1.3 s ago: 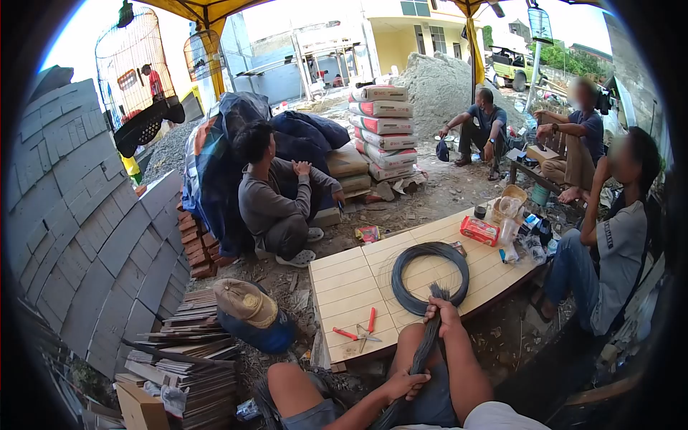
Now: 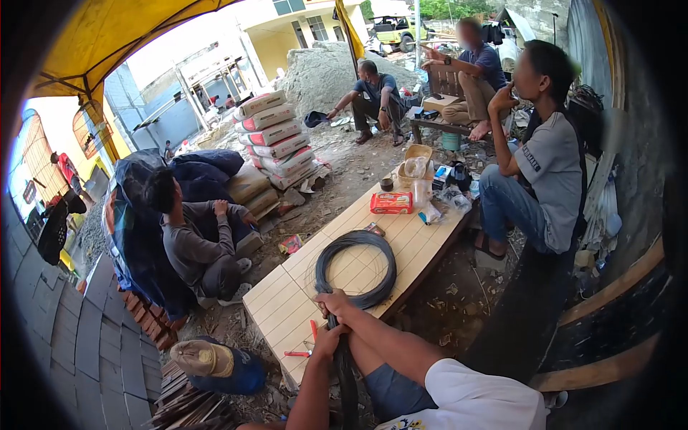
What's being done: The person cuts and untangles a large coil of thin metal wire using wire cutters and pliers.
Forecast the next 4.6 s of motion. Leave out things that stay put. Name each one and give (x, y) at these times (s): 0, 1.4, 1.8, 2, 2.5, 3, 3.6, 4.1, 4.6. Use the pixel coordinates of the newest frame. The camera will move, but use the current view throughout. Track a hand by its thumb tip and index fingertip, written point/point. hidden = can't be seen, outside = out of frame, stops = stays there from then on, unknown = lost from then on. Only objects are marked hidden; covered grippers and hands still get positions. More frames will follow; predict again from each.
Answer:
bundle of cut dark wires: (343, 360) (338, 351) (336, 342) (333, 340) (332, 325) (331, 325) (323, 337) (313, 336) (319, 336)
left hand: (348, 327)/(348, 325) (341, 315)/(339, 323) (343, 315)/(337, 324) (341, 317)/(337, 326) (343, 324)/(340, 331) (338, 326)/(340, 334) (327, 319)/(327, 326) (319, 321)/(319, 327) (325, 318)/(320, 328)
right hand: (313, 295)/(319, 301) (301, 289)/(306, 268) (427, 283)/(427, 285) (445, 313)/(450, 311) (429, 326)/(435, 323) (439, 324)/(444, 323) (443, 303)/(446, 300) (426, 314)/(435, 302) (431, 304)/(435, 297)

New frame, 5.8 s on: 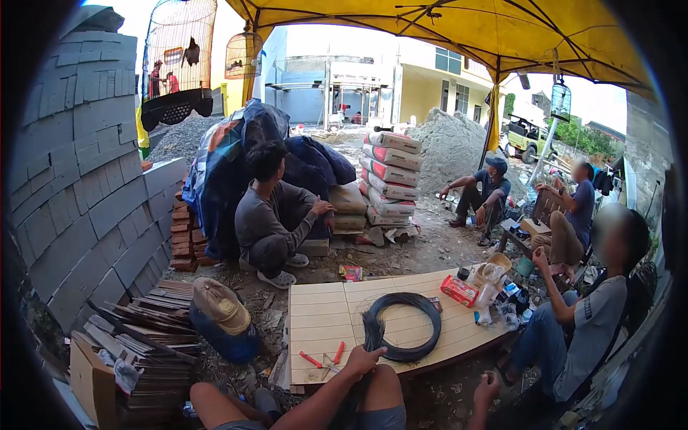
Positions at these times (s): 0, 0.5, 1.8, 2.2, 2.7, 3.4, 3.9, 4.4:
bundle of cut dark wires: (365, 371) (373, 380) (372, 393) (370, 389) (370, 392) stops
single thin wire strand: hidden hidden (409, 348) (391, 358) (401, 373) (407, 392) (399, 388) (397, 389)
left hand: (389, 348)/(377, 357) (400, 354)/(388, 362) (394, 351)/(394, 368) (388, 347)/(385, 371) (385, 348)/(390, 366) (390, 349)/(395, 369) (386, 348)/(388, 367) (386, 348)/(389, 366)
right hand: (485, 375)/(485, 374) (578, 312)/(577, 299) (430, 348)/(428, 340) (393, 361)/(394, 356) (409, 375)/(416, 367) (418, 354)/(462, 318) (403, 390)/(425, 354) (397, 406)/(410, 390)

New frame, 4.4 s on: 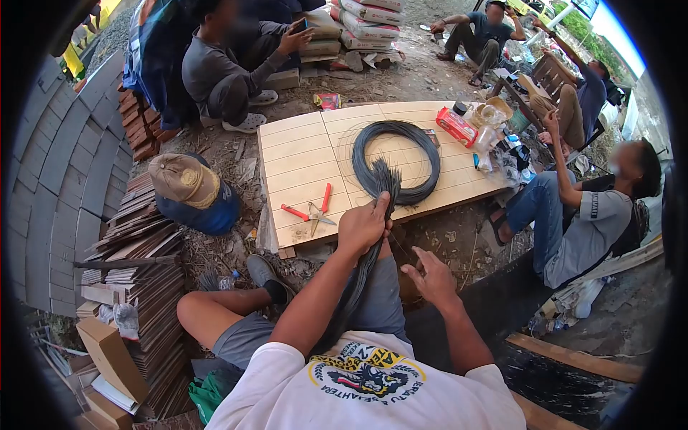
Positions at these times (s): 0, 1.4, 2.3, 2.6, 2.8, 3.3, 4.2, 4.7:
bundle of cut dark wires: (368, 258) (366, 258) (372, 257) (372, 256) (376, 253) (372, 244) (372, 243) (372, 251)
single thin wire strand: (401, 248) (393, 229) (396, 226) (394, 223) (412, 237) (405, 233) (392, 226) (390, 223)
right hand: (403, 270)/(416, 248) (398, 240)/(408, 208) (401, 232)/(403, 228) (405, 224)/(408, 204) unknown

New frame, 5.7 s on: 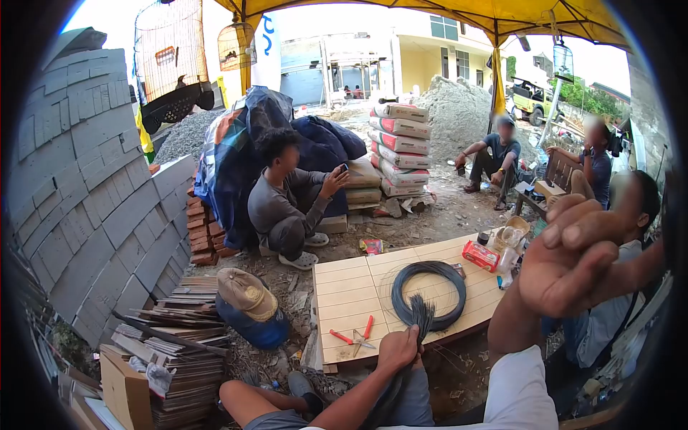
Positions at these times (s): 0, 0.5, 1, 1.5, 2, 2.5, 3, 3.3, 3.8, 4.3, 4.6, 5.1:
single thin wire strand: hidden hidden hidden hidden (424, 344) (426, 339) (430, 343) (424, 339) (394, 335) (391, 342) (415, 356) (423, 358)
left hand: (414, 327)/(417, 349) (411, 326)/(417, 345) (414, 326)/(418, 344) (412, 325)/(415, 342) (415, 327)/(416, 344) (411, 324)/(417, 350) (408, 320)/(419, 345) (415, 328)/(420, 348) (407, 334)/(415, 341) (403, 338)/(417, 354) (403, 344)/(416, 358) (419, 351)/(423, 356)
right hand: (605, 254)/(656, 196) (395, 131)/(405, 114) (479, 78)/(502, 84) (415, 164)/(413, 128) (427, 356)/(432, 348) (435, 339)/(435, 336) (439, 348)/(435, 345) (426, 335)/(424, 337) (411, 326)/(412, 339) (417, 333)/(422, 344) (428, 360)/(425, 361) (422, 360)/(417, 354)

